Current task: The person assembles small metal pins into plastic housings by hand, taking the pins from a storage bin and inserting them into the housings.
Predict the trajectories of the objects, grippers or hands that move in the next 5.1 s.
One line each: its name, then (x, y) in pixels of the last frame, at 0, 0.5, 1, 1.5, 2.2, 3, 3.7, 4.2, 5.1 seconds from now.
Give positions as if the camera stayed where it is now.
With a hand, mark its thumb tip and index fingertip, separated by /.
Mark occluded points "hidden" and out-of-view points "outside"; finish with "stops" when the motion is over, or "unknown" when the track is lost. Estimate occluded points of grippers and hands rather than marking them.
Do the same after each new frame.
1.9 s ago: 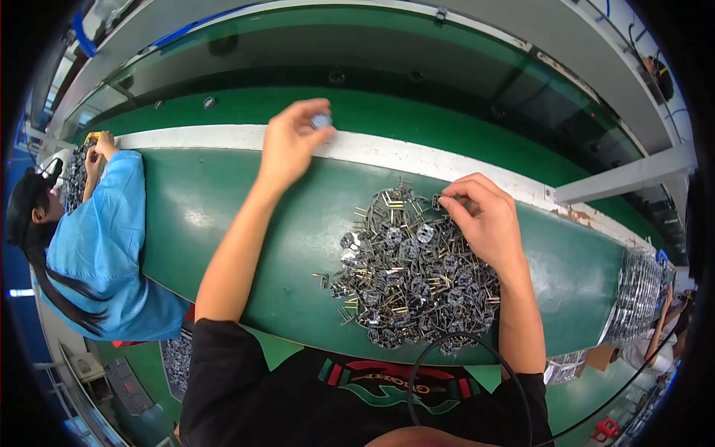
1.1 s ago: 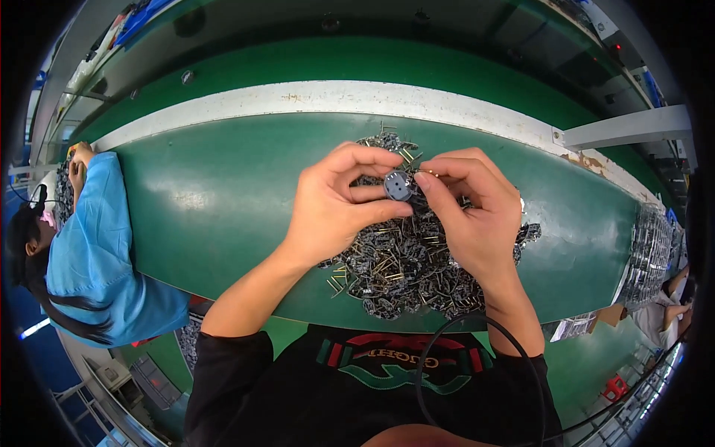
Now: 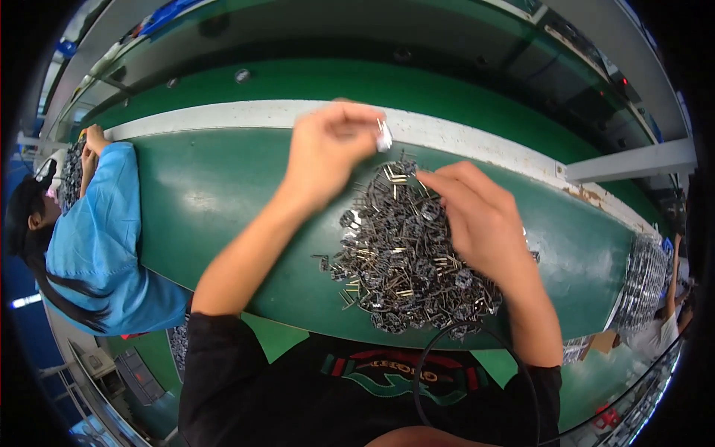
gray plastic housing: (382, 137) (287, 32) (298, 29) hidden hidden hidden hidden hidden hidden
gray plastic housing: (241, 75) (241, 75) (302, 101) (431, 219) (417, 166) hidden hidden hidden hidden
two-pin metal insert: hidden (434, 168) (443, 183) (436, 217) (406, 164) hidden hidden hidden hidden
gray plastic housing: (172, 83) (172, 83) (172, 83) (172, 83) (172, 83) (260, 97) (486, 190) (479, 214) (284, 32)
two-pin metal insert: hidden hidden hidden hidden hidden (477, 188) (461, 205) (448, 205) hidden
left hand: (375, 136)/(380, 120) (278, 30)/(272, 28) (312, 110)/(310, 85) (432, 232)/(416, 203) (396, 164)/(397, 148) (231, 64)/(221, 58) (403, 183)/(430, 154) (435, 222)/(447, 191) (297, 28)/(294, 26)
right hand: (450, 203)/(425, 179) (440, 169)/(444, 160) (455, 197)/(457, 182) (440, 218)/(448, 211) (476, 201)/(462, 182) (481, 189)/(480, 172) (468, 207)/(473, 197) (455, 204)/(460, 199) (499, 195)/(495, 173)

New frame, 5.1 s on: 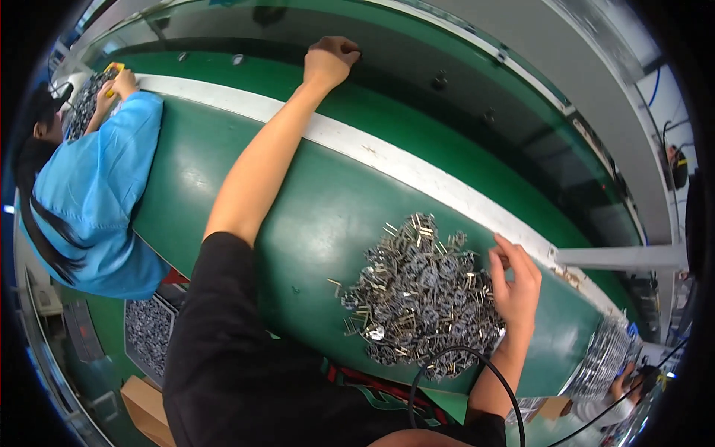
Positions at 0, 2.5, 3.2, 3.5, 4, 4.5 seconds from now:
left hand: (353, 52)/(350, 48) (242, 211)/(240, 182) (249, 222)/(245, 191) (250, 198)/(247, 170) (280, 248)/(336, 228) (319, 233)/(345, 233)
right hand: (496, 256)/(498, 237) (481, 26)/(492, 25) (489, 73)/(494, 72) (498, 98)/(501, 96) (401, 295)/(398, 289) (352, 315)/(352, 246)

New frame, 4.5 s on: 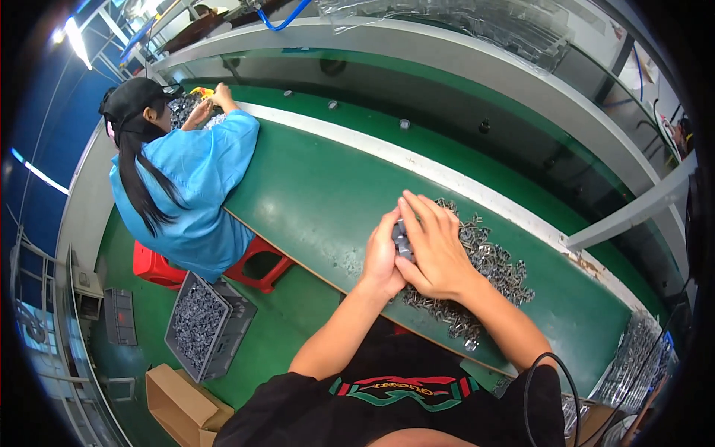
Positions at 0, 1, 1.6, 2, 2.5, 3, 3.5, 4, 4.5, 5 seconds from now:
handful of gray plastic housings: (401, 238) hidden (355, 191) stops
gray plastic housing: hidden (417, 276) (407, 279) (372, 211) (388, 203) stops
gray plastic housing: (404, 124) (404, 124) (404, 124) (404, 124) (404, 124) (404, 124) (404, 124) (463, 165) (334, 229) (463, 256)
two-pin metal insert: hidden hidden (526, 306) (547, 256) (523, 275) (540, 265) (540, 271) (536, 260) (531, 257) (479, 243)
left hand: (388, 205)/(404, 208) (384, 207)/(386, 187) (409, 291)/(415, 273) (376, 221)/(379, 209) (369, 214)/(374, 205) (371, 227)/(380, 216) (387, 205)/(398, 193) (484, 178)/(492, 167) (378, 226)/(375, 203) (463, 260)/(480, 233)
right hand: (403, 258)/(407, 204) (532, 306)/(538, 299) (533, 309)/(538, 304) (537, 265)/(543, 263) (524, 277)/(531, 266) (544, 262)/(542, 256) (544, 269)/(545, 263) (539, 260)/(541, 256) (535, 258)/(538, 253) (485, 243)/(490, 235)

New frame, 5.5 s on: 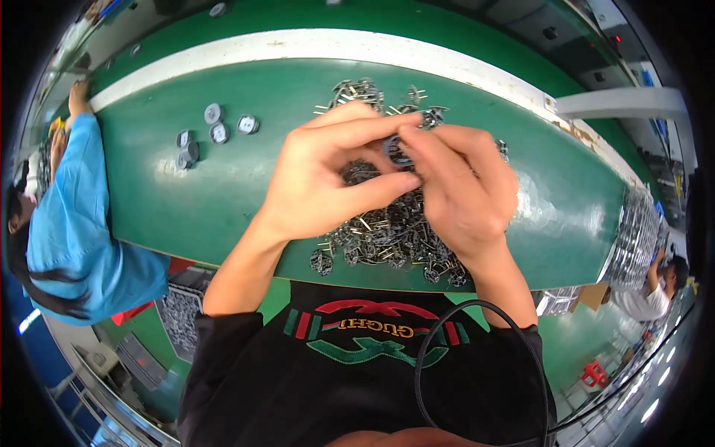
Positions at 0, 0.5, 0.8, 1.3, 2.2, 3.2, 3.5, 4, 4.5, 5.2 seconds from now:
gray plastic housing: (398, 151) (341, 3) outside hidden hidden hidden hidden hidden hidden hidden
two-pin metal insert: (403, 150) (321, 16) hidden hidden hidden hidden hidden hidden hidden hidden
gray plastic housing: outside outside outside (388, 20) (406, 116) hidden hidden hidden hidden hidden
two-pin metal insert: hidden hidden (492, 160) (497, 135) (414, 130) hidden hidden hidden hidden hidden
gray plastic housing: (218, 9) (218, 9) (218, 9) (218, 9) (218, 9) (218, 9) (218, 9) (218, 9) (280, 34) (376, 94)
two-pin metal insert: hidden hidden hidden hidden hidden hidden hidden hidden (395, 84) (407, 98)
left hand: (395, 178)/(410, 122) (317, 11)/(319, 1) outside (374, 38)/(378, 10) (405, 149)/(406, 119) unknown
right hand: (414, 154)/(410, 129) (505, 149)/(498, 133) (493, 152)/(498, 142) (493, 131)/(500, 122) (425, 136)/(423, 110) (648, 335)/(656, 333) (629, 312)/(639, 313) (488, 86)/(473, 59) (418, 93)/(404, 80) (413, 117)/(418, 95)

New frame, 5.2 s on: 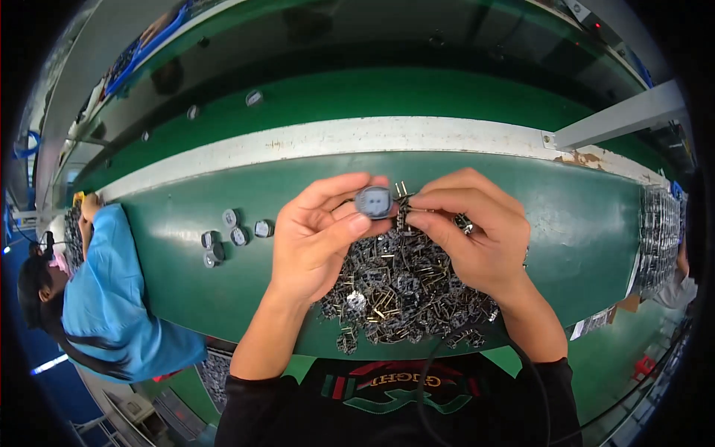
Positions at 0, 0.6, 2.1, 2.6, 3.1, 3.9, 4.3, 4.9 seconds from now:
gray plastic housing: (374, 202) (387, 221) (334, 38) (334, 38) (334, 38) (334, 38) (334, 38) hidden
two-pin metal insert: (402, 203) (397, 219) hidden hidden hidden hidden hidden hidden
gray plastic housing: (254, 98) (254, 98) (330, 97) (357, 208) (366, 226) (326, 80) (314, 40) (314, 40)
two-pin metal insert: hidden hidden hidden (401, 203) (389, 219) hidden hidden hidden
gray plastic housing: (193, 112) (193, 112) (193, 112) (193, 112) (193, 112) (193, 112) (343, 98) (380, 227)
two-pin metal insert: hidden hidden hidden hidden hidden hidden (432, 202) (446, 203)
left hand: (358, 224)/(360, 176) (386, 239)/(388, 192) (329, 115)/(326, 93) (380, 226)/(379, 183) (390, 239)/(394, 196) (302, 44)/(291, 45) (343, 121)/(336, 95) (397, 226)/(401, 187)
right hand: (411, 220)/(412, 201) (412, 213)/(412, 204) (405, 200)/(413, 183) (411, 207)/(410, 189) (400, 223)/(391, 211) (397, 185)/(394, 178) (431, 212)/(421, 185) (445, 204)/(440, 174)

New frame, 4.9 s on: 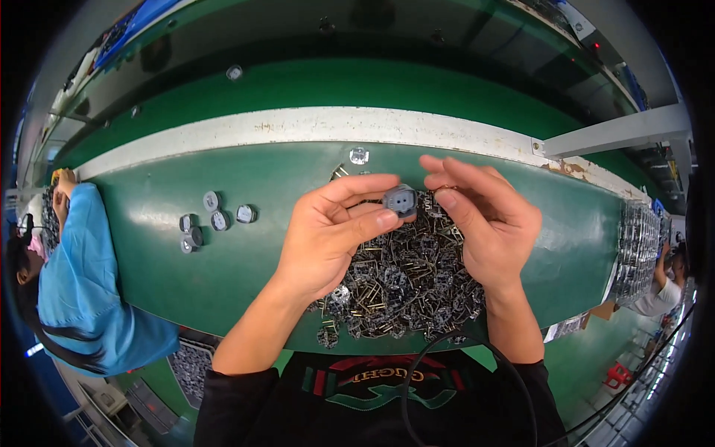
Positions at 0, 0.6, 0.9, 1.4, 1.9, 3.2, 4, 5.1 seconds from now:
gray plastic housing: (399, 201) (414, 199) (409, 204) (289, 56) hidden hidden hidden hidden
two-pin metal insert: (440, 193) (417, 208) (412, 212) (287, 60) hidden hidden hidden hidden
gray plastic housing: (235, 73) (235, 73) (235, 73) (281, 63) (315, 59) (274, 149) (341, 190) (307, 46)
two-pin metal insert: (359, 155) (359, 155) (359, 155) (359, 155) (359, 155) (354, 156) (366, 188) hidden
left hand: (387, 214)/(393, 175) (392, 223)/(402, 184) (391, 226)/(402, 190) (280, 52)/(281, 43) (301, 56)/(300, 39) (313, 159)/(298, 124) (369, 213)/(368, 164) (314, 43)/(306, 40)
right hand: (438, 194)/(437, 163) (418, 216)/(425, 206) (415, 217)/(416, 206) (446, 179)/(435, 170) (467, 177)/(445, 162) (368, 156)/(358, 145) (379, 189)/(381, 179) (370, 183)/(363, 169)

